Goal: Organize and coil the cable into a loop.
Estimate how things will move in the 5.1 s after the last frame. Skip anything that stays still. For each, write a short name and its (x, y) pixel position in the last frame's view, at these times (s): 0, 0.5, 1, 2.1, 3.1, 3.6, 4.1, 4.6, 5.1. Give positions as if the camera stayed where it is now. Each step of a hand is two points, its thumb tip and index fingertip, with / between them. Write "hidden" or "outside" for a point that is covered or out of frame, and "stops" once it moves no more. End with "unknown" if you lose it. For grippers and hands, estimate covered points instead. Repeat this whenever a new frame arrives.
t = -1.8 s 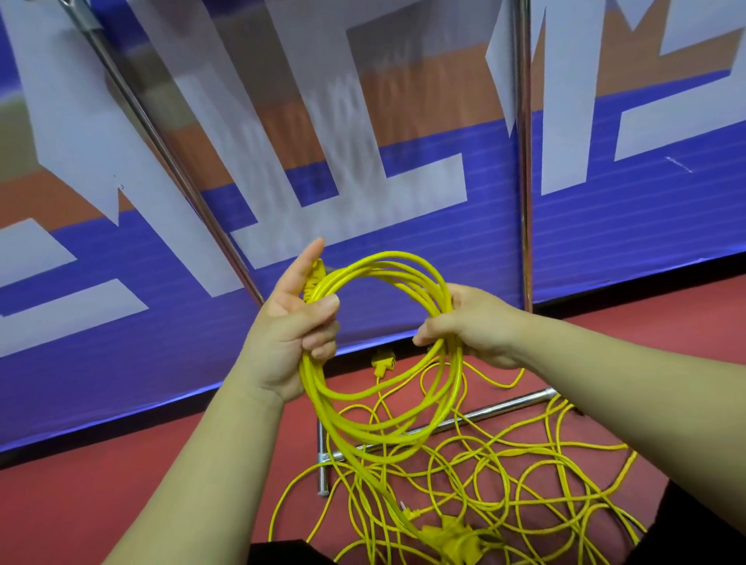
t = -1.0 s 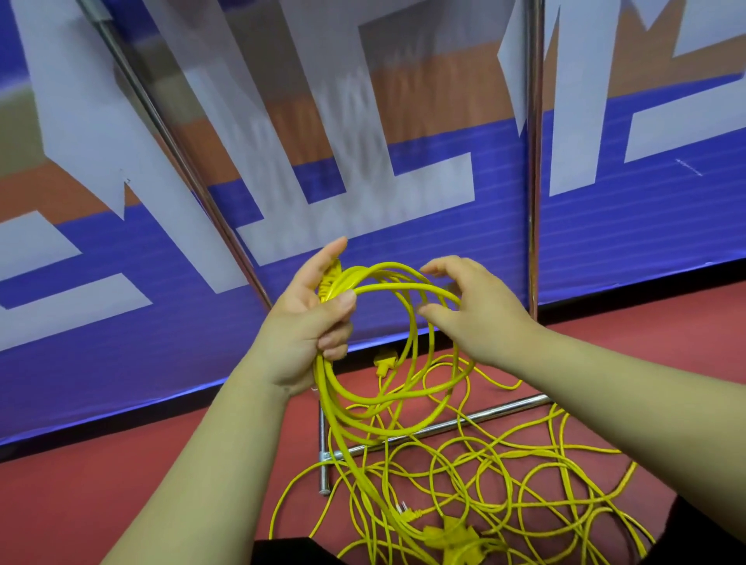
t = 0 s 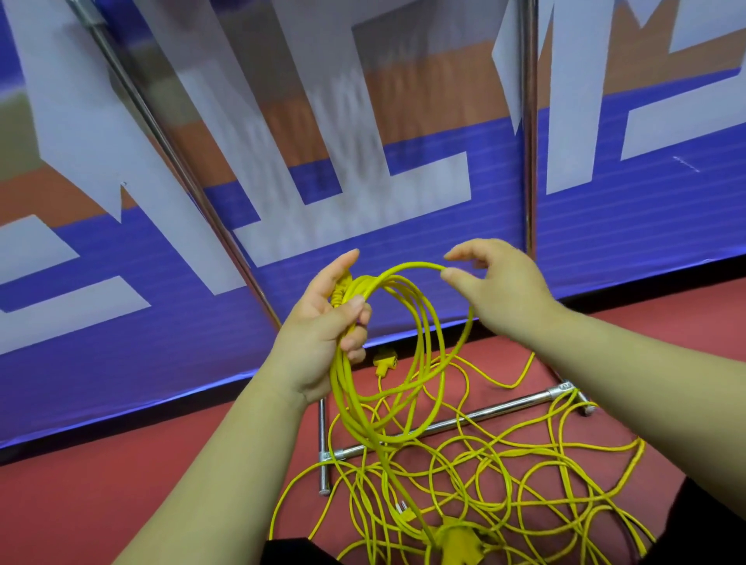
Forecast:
yellow extension cable: (390, 355) (351, 350) (355, 358) (385, 393) (302, 366) (316, 355) (359, 365) (384, 390) (346, 316)
left hand: (366, 300)/(362, 252) (319, 278)/(299, 247) (341, 288)/(333, 262) (415, 352)/(410, 344) (253, 307)/(236, 283) (269, 294)/(266, 269) (336, 307)/(348, 287) (406, 328)/(418, 309) (310, 260)/(318, 254)
right hand: (446, 270)/(448, 262) (365, 409)/(372, 393) (367, 351)/(365, 347) (420, 314)/(427, 312) (462, 314)/(468, 321) unknown

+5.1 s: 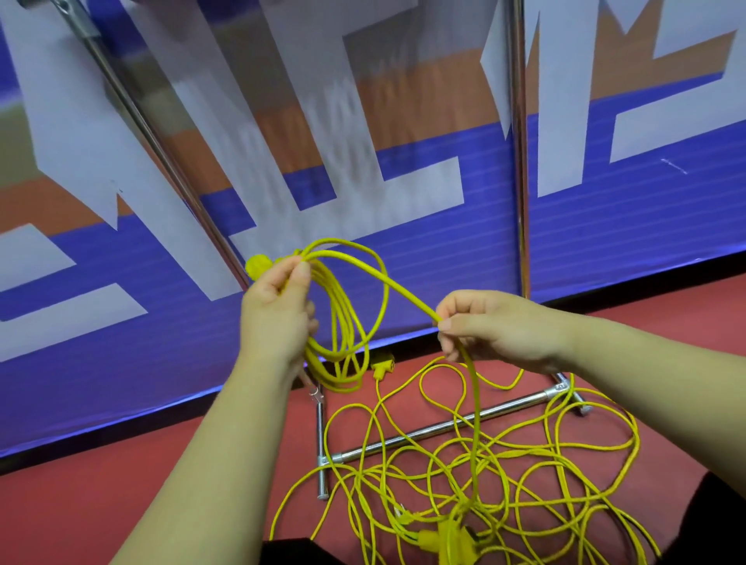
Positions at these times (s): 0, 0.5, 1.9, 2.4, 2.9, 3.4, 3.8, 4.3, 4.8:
yellow extension cable: (340, 320) (300, 359) (416, 378) (383, 342) (337, 356) (288, 367) (334, 381) (365, 409) (351, 334)
left hand: (304, 265)/(312, 260) (272, 289)/(274, 267) (385, 307)/(397, 287) (351, 288)/(349, 261) (278, 272)/(277, 266) (219, 313)/(212, 295) (338, 318)/(342, 318) (399, 364)/(406, 369) (315, 280)/(313, 292)
right hand: (440, 327)/(440, 330) (458, 332)/(456, 341) (421, 315)/(418, 311) (409, 355)/(409, 330) (376, 422)/(393, 396) (404, 422)/(411, 409) (407, 332)/(411, 330) (415, 343)/(418, 336) (431, 332)/(442, 318)

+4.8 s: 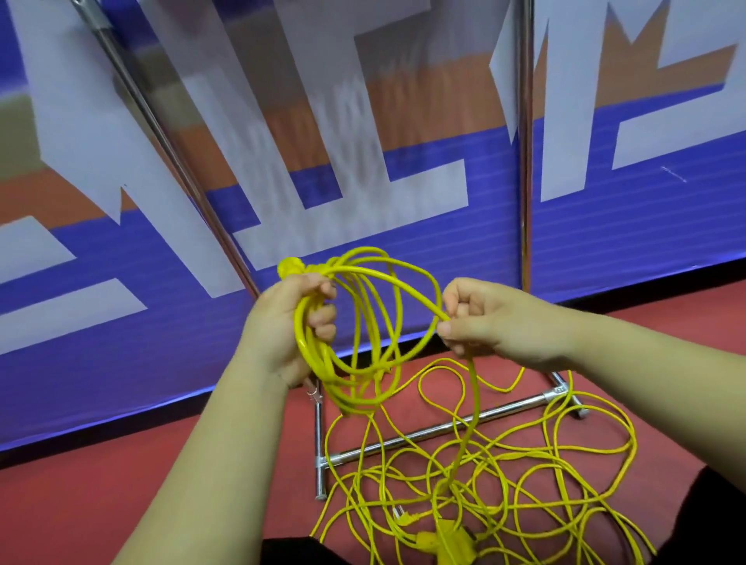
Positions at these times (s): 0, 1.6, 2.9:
yellow extension cable: (361, 332) (397, 322) (370, 354)
left hand: (326, 277)/(325, 289) (383, 283)/(386, 278) (342, 303)/(354, 276)
right hand: (441, 332)/(452, 317) (431, 337)/(438, 321) (477, 327)/(474, 324)

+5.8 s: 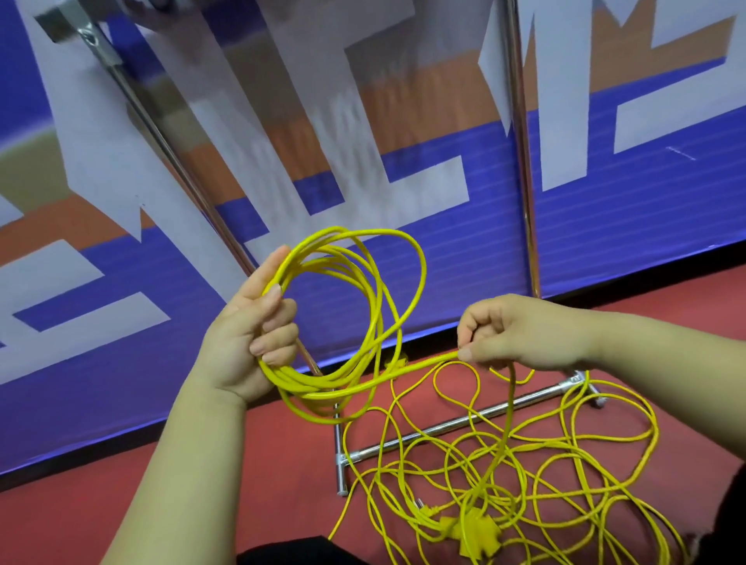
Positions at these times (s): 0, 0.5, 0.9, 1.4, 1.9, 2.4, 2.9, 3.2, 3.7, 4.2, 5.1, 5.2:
yellow extension cable: (344, 326) (378, 353) (397, 348) (403, 347) (424, 356) (384, 326) (407, 351) (415, 350) (434, 341) (446, 363) (412, 317) (416, 319)
right hand: (459, 358)/(465, 352) (419, 313)/(424, 238) (423, 319)/(418, 300) (419, 302)/(397, 260) (421, 259)/(397, 255) (429, 271)/(414, 258) (427, 270)/(397, 249) (426, 277)/(397, 252) (430, 268)/(412, 261) (409, 301)/(423, 295) (437, 284)/(435, 264) (439, 293)/(428, 273)

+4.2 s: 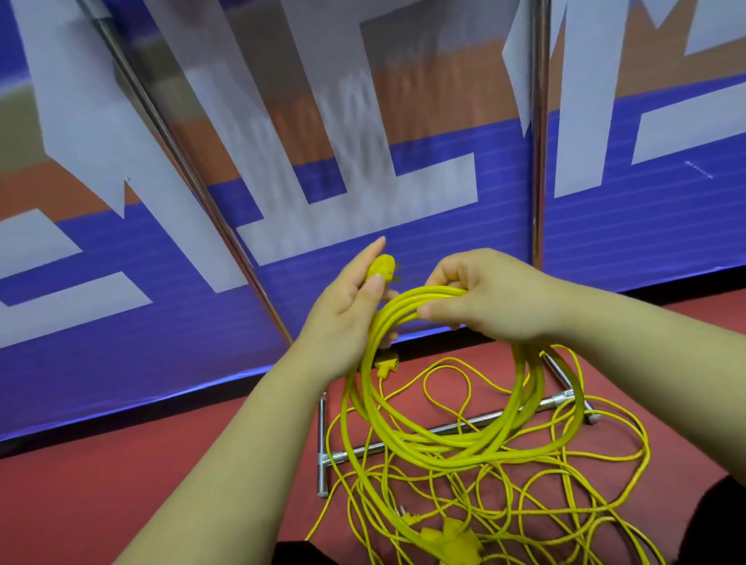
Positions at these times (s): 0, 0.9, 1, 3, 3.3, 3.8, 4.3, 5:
yellow extension cable: (449, 379) (416, 326) (419, 328) (270, 333) (340, 411) (418, 405) (345, 301) (309, 330)
left hand: (382, 274)/(383, 237) (357, 283)/(329, 231) (368, 297)/(333, 231) (209, 293)/(191, 255) (357, 361)/(354, 302) (412, 352)/(388, 285) (309, 262)/(277, 215) (274, 288)/(239, 257)
right hand: (414, 308)/(428, 302) (447, 292)/(446, 270) (446, 301)/(436, 278) (438, 398)/(446, 383) (417, 350)/(423, 349) (424, 319)/(436, 317) (446, 382)/(459, 369) (514, 334)/(516, 339)

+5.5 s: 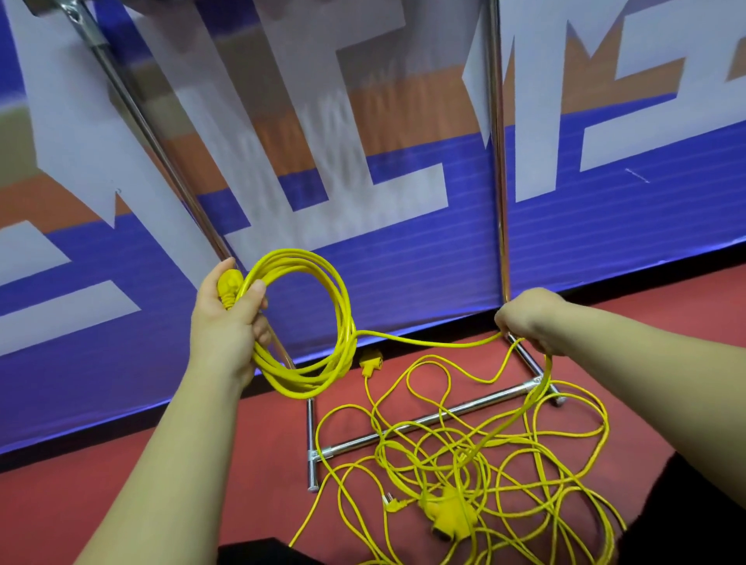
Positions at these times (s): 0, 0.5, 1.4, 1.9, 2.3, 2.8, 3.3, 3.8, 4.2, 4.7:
yellow extension cable: (297, 326) (348, 359) (412, 365) (418, 364) (429, 363) (411, 342) (349, 315) (315, 322) (333, 315) (354, 354)
right hand: (500, 323)/(503, 318) (486, 312)/(485, 309) (424, 291)/(412, 286) (414, 299)/(415, 280) (412, 300)/(420, 274) (436, 280)/(445, 268) (371, 348)/(377, 333) (359, 350)/(346, 341) (373, 377)/(381, 360) (401, 298)/(411, 287)

